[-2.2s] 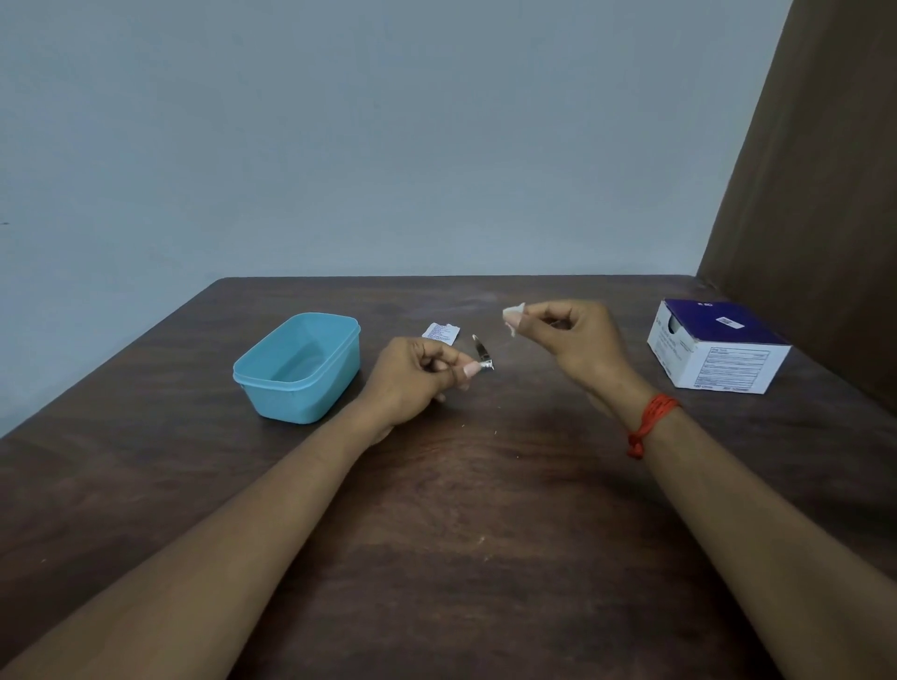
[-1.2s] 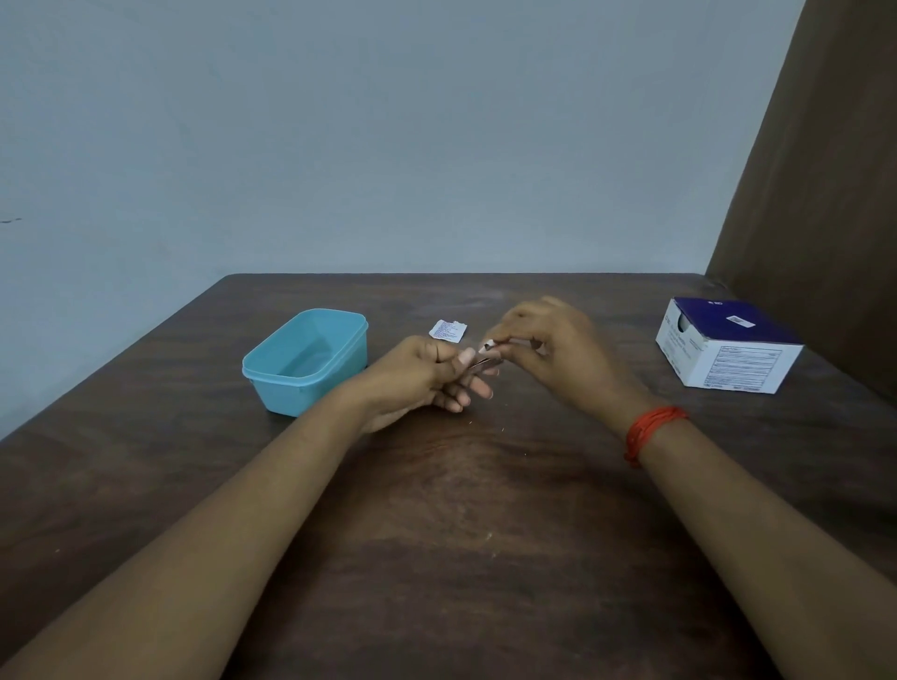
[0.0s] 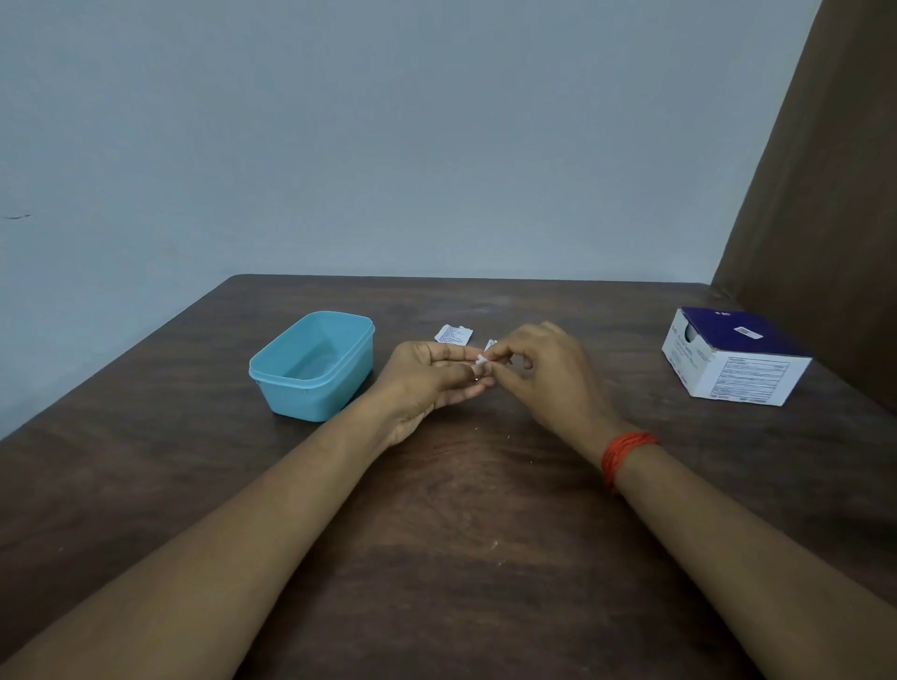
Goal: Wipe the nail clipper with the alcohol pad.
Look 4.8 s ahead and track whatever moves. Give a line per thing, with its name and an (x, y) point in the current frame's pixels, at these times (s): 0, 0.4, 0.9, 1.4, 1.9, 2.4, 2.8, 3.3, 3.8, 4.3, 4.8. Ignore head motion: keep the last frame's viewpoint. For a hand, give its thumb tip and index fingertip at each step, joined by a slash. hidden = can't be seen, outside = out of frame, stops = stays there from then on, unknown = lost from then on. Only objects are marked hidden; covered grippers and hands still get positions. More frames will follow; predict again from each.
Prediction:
small metal nail clipper: (481, 367) (482, 367) (484, 359) (486, 365) (488, 349) (487, 351) (489, 353) (492, 355) (488, 349) (476, 346) (473, 347)
small white alcohol pad: (486, 352) (485, 355) (489, 335) (488, 351) (499, 339) (497, 349) (499, 347) (490, 359) stops
left hand: (484, 373)/(489, 363) (485, 375)/(487, 362) (482, 375)/(484, 361) (482, 372)/(482, 355) (479, 373)/(482, 361) (480, 373)/(482, 363) (481, 378)/(484, 365) (484, 380)/(484, 370) (481, 375)/(462, 351) (484, 346)/(492, 352) (481, 344)/(486, 355)
right hand: (488, 364)/(485, 359) (490, 357)/(484, 354) (495, 332)/(496, 337) (490, 350)/(489, 355) (496, 338)/(497, 336) (494, 350)/(497, 357) (496, 346)/(501, 352) (490, 359)/(497, 369) (487, 360)/(489, 363) (490, 369)/(488, 368) (483, 365)/(484, 364)

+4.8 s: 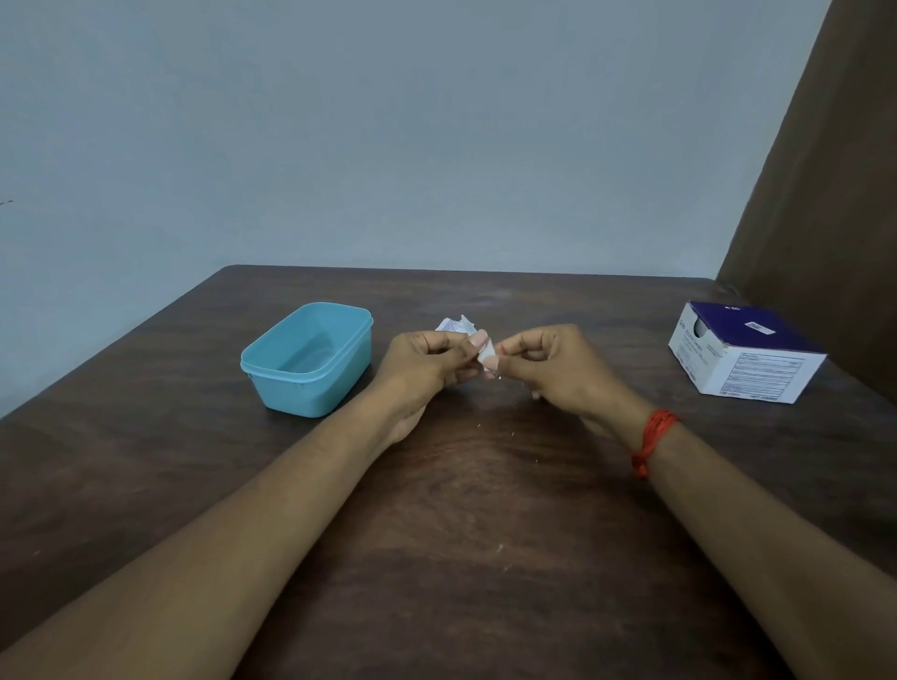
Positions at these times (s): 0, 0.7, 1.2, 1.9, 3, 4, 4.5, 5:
small metal nail clipper: (476, 341) (477, 343) (480, 344) (489, 338) (495, 375) stops
small white alcohol pad: (488, 356) (488, 359) (490, 371) (506, 339) (504, 338) (510, 321) (499, 356) (494, 363)
left hand: (484, 338)/(490, 350) (484, 337)/(491, 347) (483, 335)/(491, 346) (489, 357)/(492, 339) (500, 376)/(500, 348) (499, 377)/(502, 351) (491, 372)/(494, 353) (488, 372)/(491, 354)
right hand: (487, 360)/(488, 359) (488, 363)/(487, 358) (487, 373)/(487, 359) (503, 335)/(513, 336) (498, 334)/(513, 340) (509, 318)/(521, 325) (497, 351)/(503, 358) (488, 360)/(503, 366)

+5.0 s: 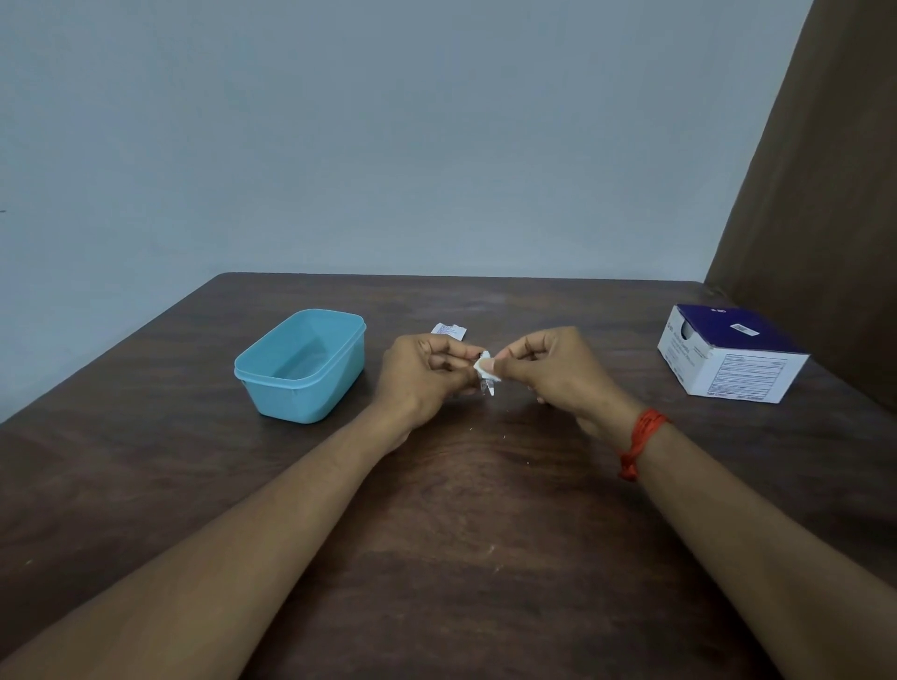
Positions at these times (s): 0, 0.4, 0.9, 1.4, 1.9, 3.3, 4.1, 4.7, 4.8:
small metal nail clipper: (486, 381) (486, 381) (487, 378) (484, 379) (486, 379) (493, 384) (491, 386) (484, 355) (484, 356)
small white alcohol pad: (486, 366) (487, 367) (488, 364) (487, 372) (493, 363) (504, 369) (498, 369) (497, 335) (496, 334)
left hand: (480, 375)/(483, 357) (480, 375)/(483, 358) (480, 377)/(484, 355) (481, 375)/(485, 357) (482, 376)/(492, 351) (487, 382)/(491, 372) (483, 383)/(465, 380) (490, 368)/(478, 346) (492, 365)/(482, 338)
right hand: (480, 363)/(495, 368) (482, 363)/(496, 371) (482, 359)/(495, 364) (483, 370)/(495, 376) (492, 360)/(503, 368) (493, 364)/(501, 373) (489, 369)/(501, 380) (499, 332)/(497, 345) (495, 331)/(496, 347)

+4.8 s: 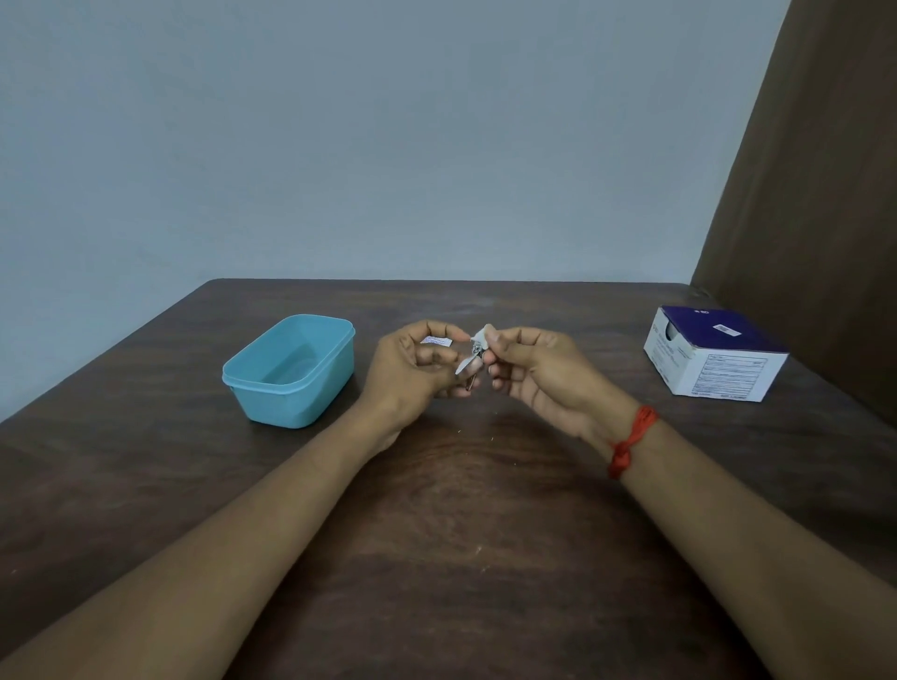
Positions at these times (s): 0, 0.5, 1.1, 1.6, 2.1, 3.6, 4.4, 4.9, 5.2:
small metal nail clipper: (471, 359) (465, 337) (445, 340) (441, 349) (441, 347) (448, 355) (450, 349) stops
small white alcohol pad: (482, 338) (484, 332) (463, 331) (446, 349) (457, 342) (459, 343) (465, 352) (439, 376) (485, 328)
left hand: (479, 368)/(469, 342) (461, 333)/(464, 324) (455, 352)/(464, 337) (458, 353)/(462, 337) (458, 348)/(466, 343) (458, 346)/(467, 347) (453, 344)/(461, 346) (457, 349)/(464, 350) (455, 342)/(457, 351)
right hand: (482, 334)/(483, 350) (483, 329)/(475, 337) (466, 338)/(472, 330) (450, 348)/(451, 345) (462, 340)/(462, 340) (466, 341)/(465, 338) (470, 349)/(474, 351) (438, 373)/(444, 376) (491, 324)/(493, 328)

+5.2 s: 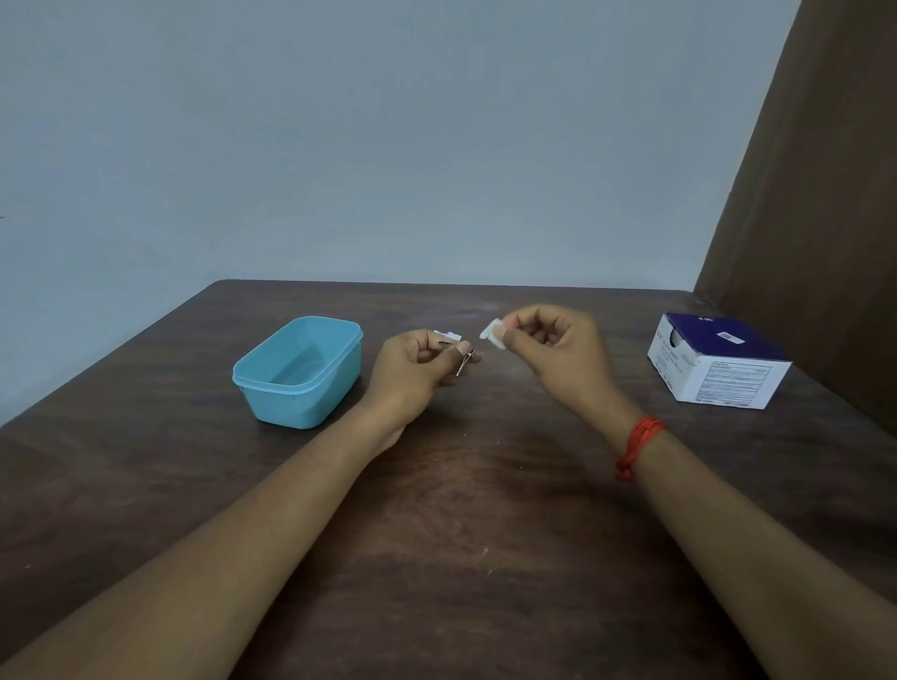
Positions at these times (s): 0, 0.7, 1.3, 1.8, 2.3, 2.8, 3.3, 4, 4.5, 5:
small white alcohol pad: (493, 332) (469, 374) (459, 400) (472, 365) (468, 369) (472, 367) (490, 346) (472, 379) (494, 354) (469, 347)
left hand: (463, 346)/(464, 354) (478, 348)/(468, 352) (473, 364)/(468, 364) (460, 350)/(456, 355) (467, 351)/(459, 361) (472, 356)/(461, 364) (466, 346)/(458, 348) (464, 380)/(458, 345) (468, 382)/(472, 354) (457, 368)/(466, 354)
right hand: (499, 328)/(501, 332) (471, 370)/(473, 372) (455, 397)/(466, 399) (472, 366)/(477, 366) (471, 372)/(471, 370) (473, 367)/(474, 366) (487, 340)/(493, 338) (463, 373)/(481, 386) (493, 355)/(495, 358) (485, 366)/(490, 370)

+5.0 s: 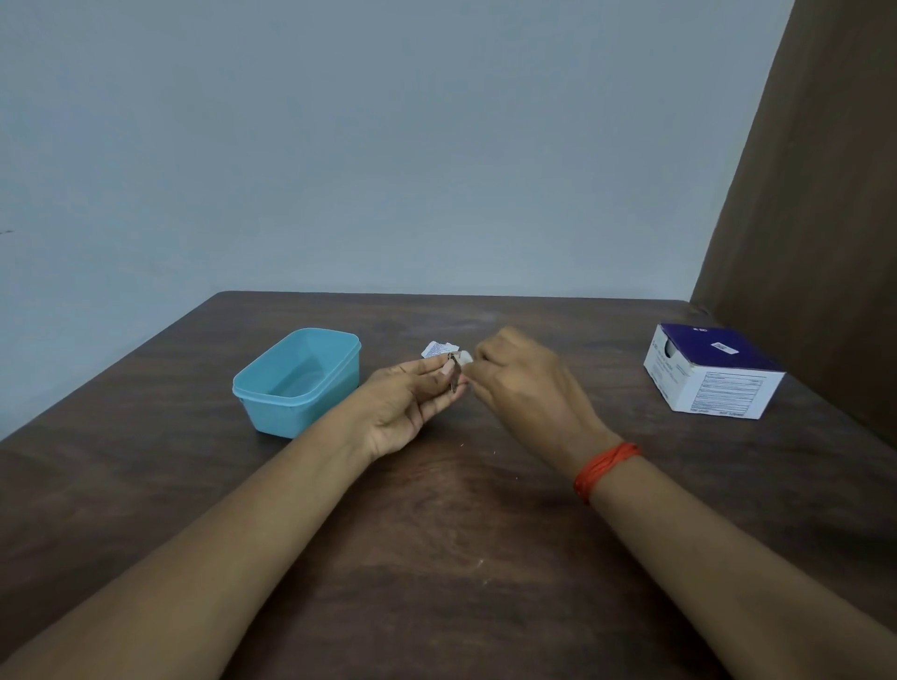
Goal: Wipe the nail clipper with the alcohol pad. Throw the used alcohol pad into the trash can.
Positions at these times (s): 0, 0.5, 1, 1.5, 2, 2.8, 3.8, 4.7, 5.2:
small metal nail clipper: (455, 367) (455, 358) (461, 361) (475, 368) (465, 361) hidden (308, 389) stops
small white alcohol pad: (464, 359) (469, 358) (467, 371) (479, 349) (476, 353) (477, 371) (484, 360) (487, 367) (491, 370)
left hand: (453, 379)/(462, 365) (455, 368)/(461, 354) (460, 371)/(464, 355) (470, 377)/(482, 358) (458, 368)/(472, 350) (301, 368)/(300, 360) (488, 372)/(483, 371) (484, 367)/(477, 375) (453, 361)/(438, 359)
right hand: (480, 377)/(485, 381) (476, 360)/(475, 350) (470, 368)/(468, 364) (486, 350)/(485, 349) (487, 356)/(484, 353) (487, 372)/(482, 373) (494, 365)/(489, 362) (495, 356)/(495, 361) (495, 370)/(497, 371)

